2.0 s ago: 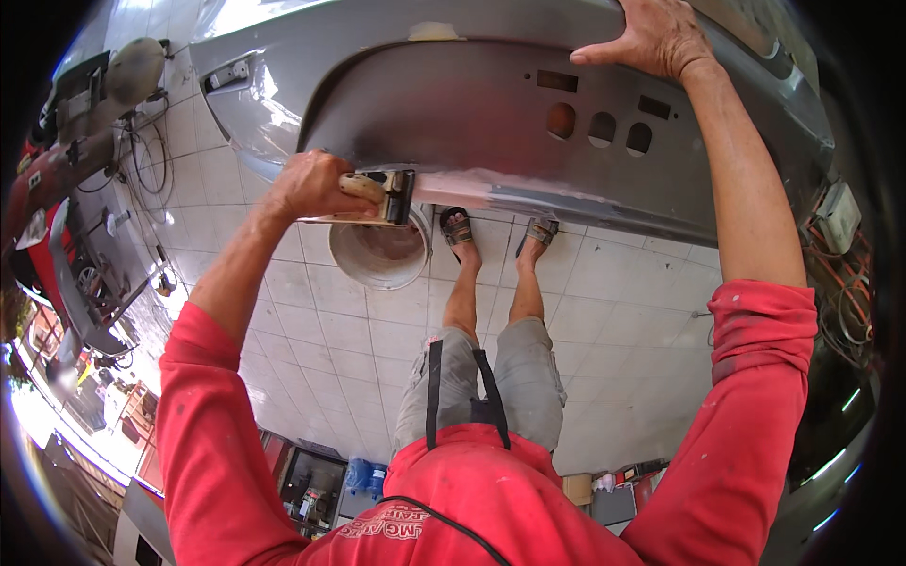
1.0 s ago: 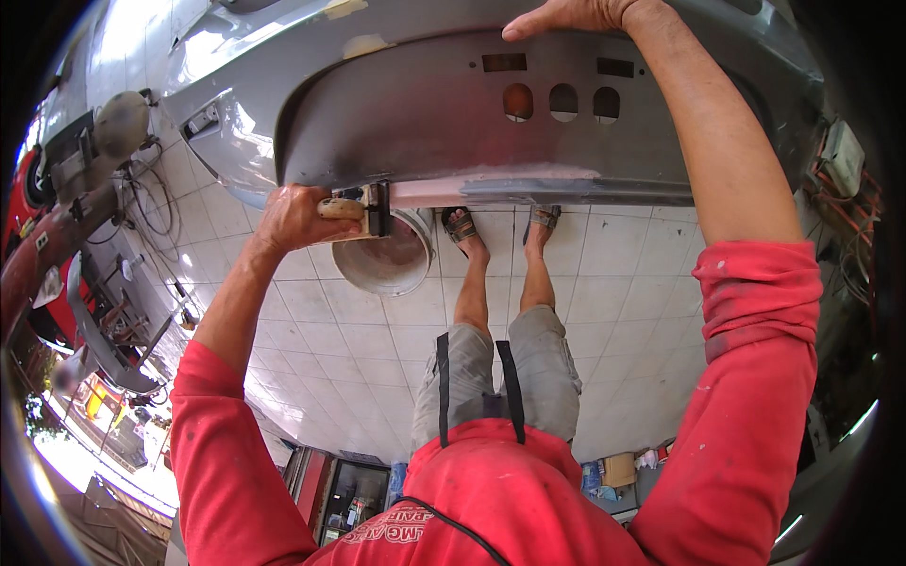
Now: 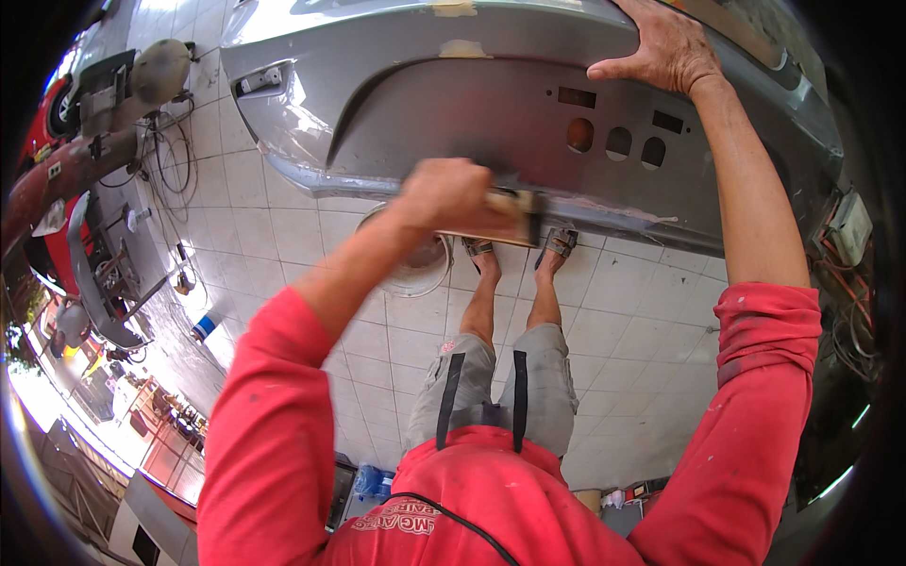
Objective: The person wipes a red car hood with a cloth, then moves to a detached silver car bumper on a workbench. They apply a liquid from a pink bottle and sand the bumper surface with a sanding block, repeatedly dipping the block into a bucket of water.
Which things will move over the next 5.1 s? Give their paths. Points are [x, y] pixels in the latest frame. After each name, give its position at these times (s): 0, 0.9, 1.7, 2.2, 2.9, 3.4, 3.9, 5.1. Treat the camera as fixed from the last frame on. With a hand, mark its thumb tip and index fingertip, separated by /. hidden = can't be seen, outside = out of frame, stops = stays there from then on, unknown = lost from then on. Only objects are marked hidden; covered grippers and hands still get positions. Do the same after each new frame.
sanding block with a cream handle: [494, 214] [362, 206] [396, 259] [510, 273] [477, 212] [409, 222] [525, 205] [481, 219]
left hand: [500, 228]/[468, 204] [365, 221]/[347, 199] [362, 271]/[375, 250] [474, 275]/[477, 264] [477, 178]/[436, 192] [396, 179]/[376, 178] [516, 157]/[475, 163] [600, 223]/[603, 205]
right hand: [597, 71]/outside [590, 59]/outside [577, 70]/outside [607, 91]/outside [598, 92]/outside [602, 97]/outside [606, 79]/[592, 22] [480, 206]/[461, 179]

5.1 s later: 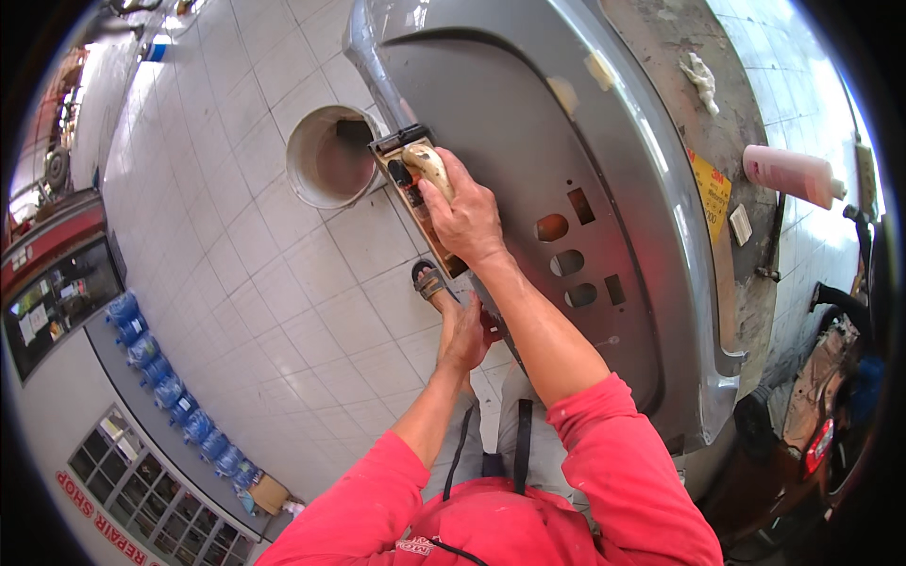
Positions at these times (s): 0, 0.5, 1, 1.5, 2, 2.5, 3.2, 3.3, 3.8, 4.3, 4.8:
sanding block with a cream handle: [423, 195] [412, 173] [419, 200] [430, 236] [425, 201] [435, 221] [439, 214] [419, 169] [432, 189] [427, 180] [422, 173]
left hand: [486, 299]/[500, 292] [533, 330]/[497, 280] [535, 330]/[510, 286] [526, 335]/[515, 301] [534, 337]/[516, 295] [537, 339]/[520, 296] [538, 332]/[513, 288] [538, 330]/[510, 284] [543, 359]/[523, 302] stops
right hand: [435, 187]/[447, 157] [423, 162]/[430, 132] [432, 196]/[438, 162] [443, 245]/[452, 198] [437, 192]/[444, 158] [444, 212]/[448, 176] [445, 198]/[449, 165] [426, 159]/[430, 133] [445, 180]/[447, 154] [438, 172]/[439, 145] [427, 156]/[431, 132]

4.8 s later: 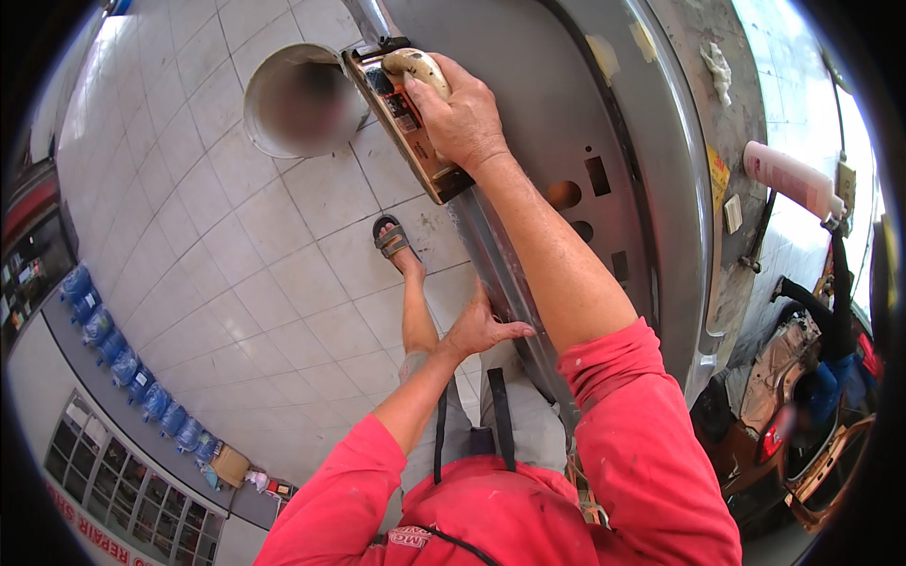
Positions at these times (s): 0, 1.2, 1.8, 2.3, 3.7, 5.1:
sanding block with a cream handle: [409, 117] [472, 245] [454, 221] [451, 213] [423, 181] [532, 302]
left hand: [532, 333]/[501, 265] [523, 340]/[514, 274] [528, 337]/[506, 266] [531, 337]/[510, 269] [528, 339]/[510, 279] [459, 224]/[458, 190]
right hand: [418, 98]/[423, 72] [481, 227]/[485, 185] [469, 197]/[473, 158] [466, 194]/[470, 153] [443, 168]/[450, 133] [558, 299]/[553, 264]

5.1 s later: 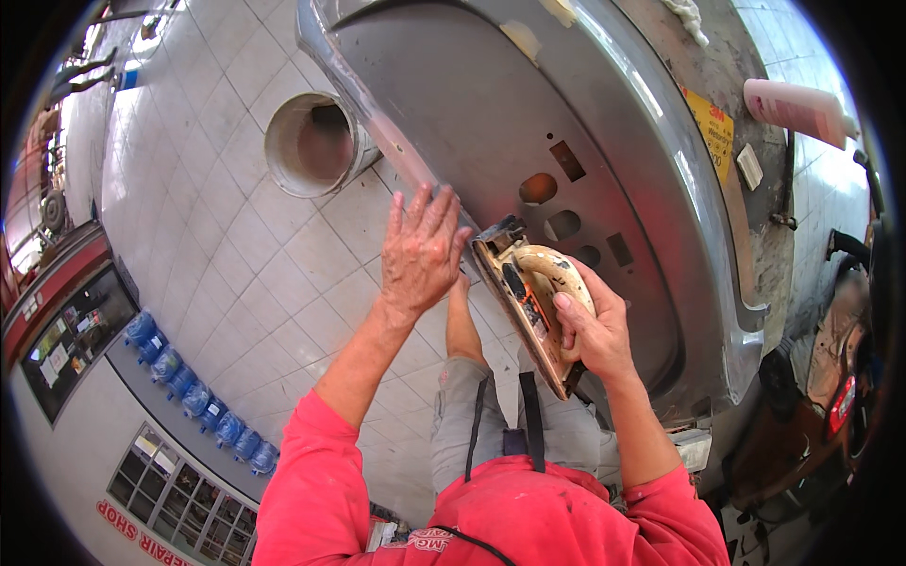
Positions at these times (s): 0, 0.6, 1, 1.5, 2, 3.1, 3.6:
sanding block with a cream handle: [532, 301] [418, 188] [387, 123] [380, 107] [357, 108] [342, 78] [386, 148]
left hand: [461, 233]/[455, 201] [518, 291]/[502, 254] [535, 305]/[499, 239] [522, 298]/[500, 245] [391, 99]/[330, 88] [322, 80]/[335, 55] [379, 150]/[380, 113]
right hand: [556, 296]/[552, 261] [429, 171]/[429, 145] [387, 101]/[396, 91] [371, 77]/[379, 72] [413, 97]/[420, 84] [640, 119]/[668, 147] [642, 107]/[660, 142]

